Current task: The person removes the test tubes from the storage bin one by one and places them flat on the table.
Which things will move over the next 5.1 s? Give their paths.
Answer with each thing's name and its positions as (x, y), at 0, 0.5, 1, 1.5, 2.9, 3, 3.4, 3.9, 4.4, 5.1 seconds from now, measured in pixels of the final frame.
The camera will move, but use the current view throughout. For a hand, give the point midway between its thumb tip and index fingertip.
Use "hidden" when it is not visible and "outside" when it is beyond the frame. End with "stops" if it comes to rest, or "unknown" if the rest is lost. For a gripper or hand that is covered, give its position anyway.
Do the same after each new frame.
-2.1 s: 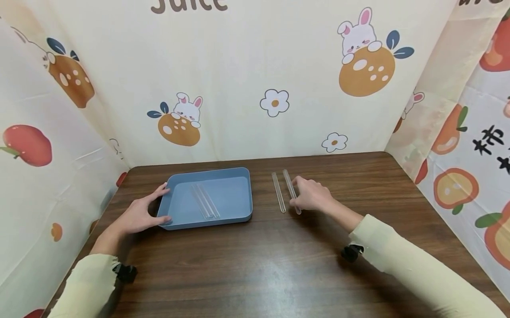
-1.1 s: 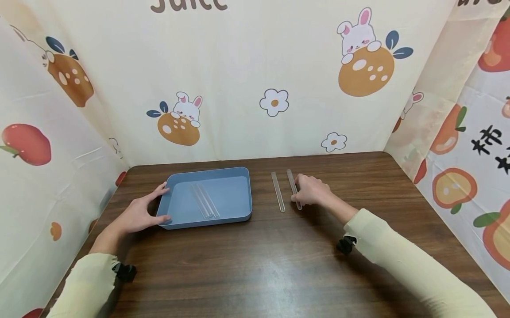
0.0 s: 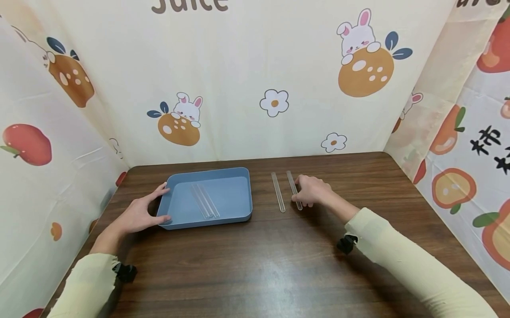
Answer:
right hand: (295, 191) (296, 185) (288, 183) (276, 185) (242, 188) (240, 189) (231, 189) (220, 189) (210, 192) (207, 197)

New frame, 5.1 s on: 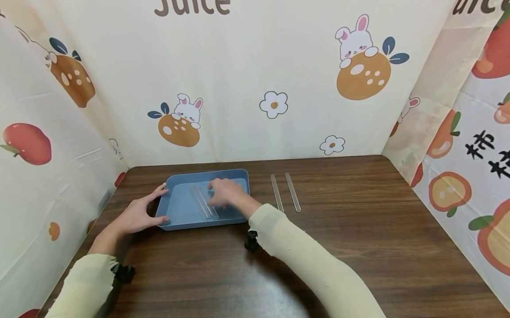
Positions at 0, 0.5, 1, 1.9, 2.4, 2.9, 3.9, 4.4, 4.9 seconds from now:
clear glass test tube: (209, 202) (211, 202) (214, 201) (215, 199) (220, 189) (222, 185) (246, 181) (259, 179) (267, 181)
right hand: (206, 198) (207, 198) (209, 201) (211, 199) (216, 190) (218, 186) (243, 183) (257, 180) (266, 183)

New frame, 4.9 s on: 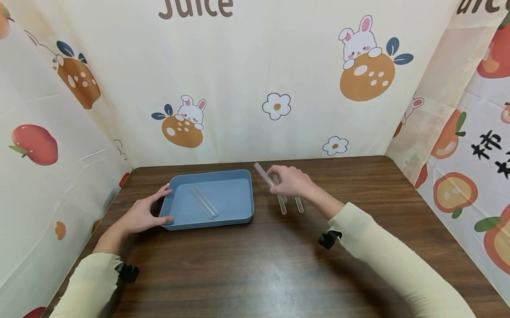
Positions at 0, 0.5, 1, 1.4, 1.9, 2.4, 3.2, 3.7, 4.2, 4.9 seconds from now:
clear glass test tube: (271, 182) (282, 184) (294, 186) (301, 188) (310, 189) (312, 190) stops
right hand: (269, 184) (282, 186) (293, 186) (300, 188) (309, 190) (312, 190) (313, 193) (313, 192) stops

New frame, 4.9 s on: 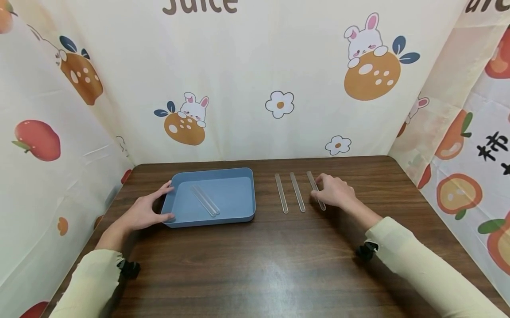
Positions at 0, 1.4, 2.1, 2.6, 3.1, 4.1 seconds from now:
right hand: (315, 187) (304, 181) (295, 182) (287, 181) (278, 180) (256, 181)

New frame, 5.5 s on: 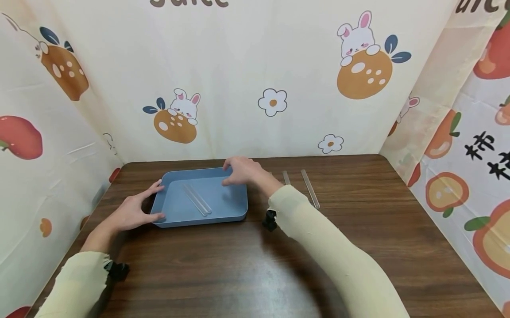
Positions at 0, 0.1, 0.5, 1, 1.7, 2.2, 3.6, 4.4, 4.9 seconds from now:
right hand: (221, 178) (219, 178) (208, 180) (199, 184) (192, 190) (193, 192) (195, 194) (198, 191) (197, 189)

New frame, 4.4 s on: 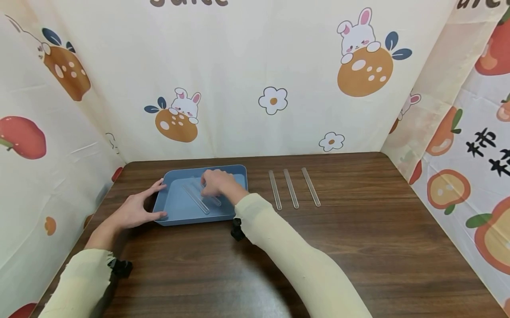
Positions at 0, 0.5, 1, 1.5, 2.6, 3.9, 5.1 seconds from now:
clear glass test tube: (206, 192) (206, 189) (207, 189) (210, 189) (221, 185) (248, 183) (281, 183)
right hand: (199, 189) (199, 188) (201, 189) (201, 190) (217, 186) (248, 187) (284, 187)

